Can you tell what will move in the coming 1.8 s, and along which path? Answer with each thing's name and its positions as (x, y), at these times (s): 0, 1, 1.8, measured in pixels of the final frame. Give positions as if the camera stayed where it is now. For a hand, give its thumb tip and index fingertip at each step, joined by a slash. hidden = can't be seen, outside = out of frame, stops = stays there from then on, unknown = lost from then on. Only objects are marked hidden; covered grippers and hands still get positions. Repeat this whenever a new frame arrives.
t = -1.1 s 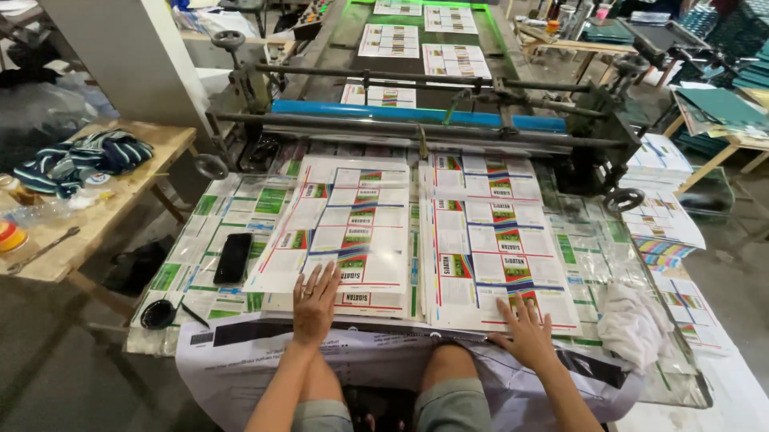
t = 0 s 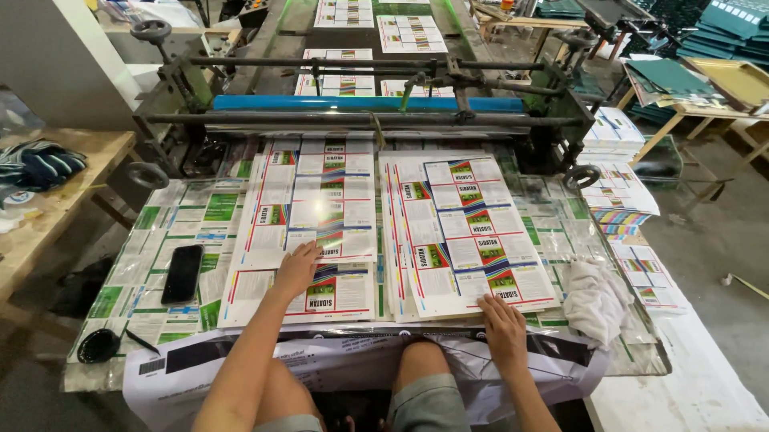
printed label sheet: (315, 199) (312, 163) hidden
printed label sheet: (470, 233) (467, 231) (459, 204)
printed label sheet: hidden (306, 251) (312, 232)
left hand: (313, 265)/(320, 248) (316, 330)/(310, 298) (311, 309)/(314, 302)
right hand: (485, 315)/(482, 300) (485, 304)/(481, 289) (456, 295)/(463, 266)

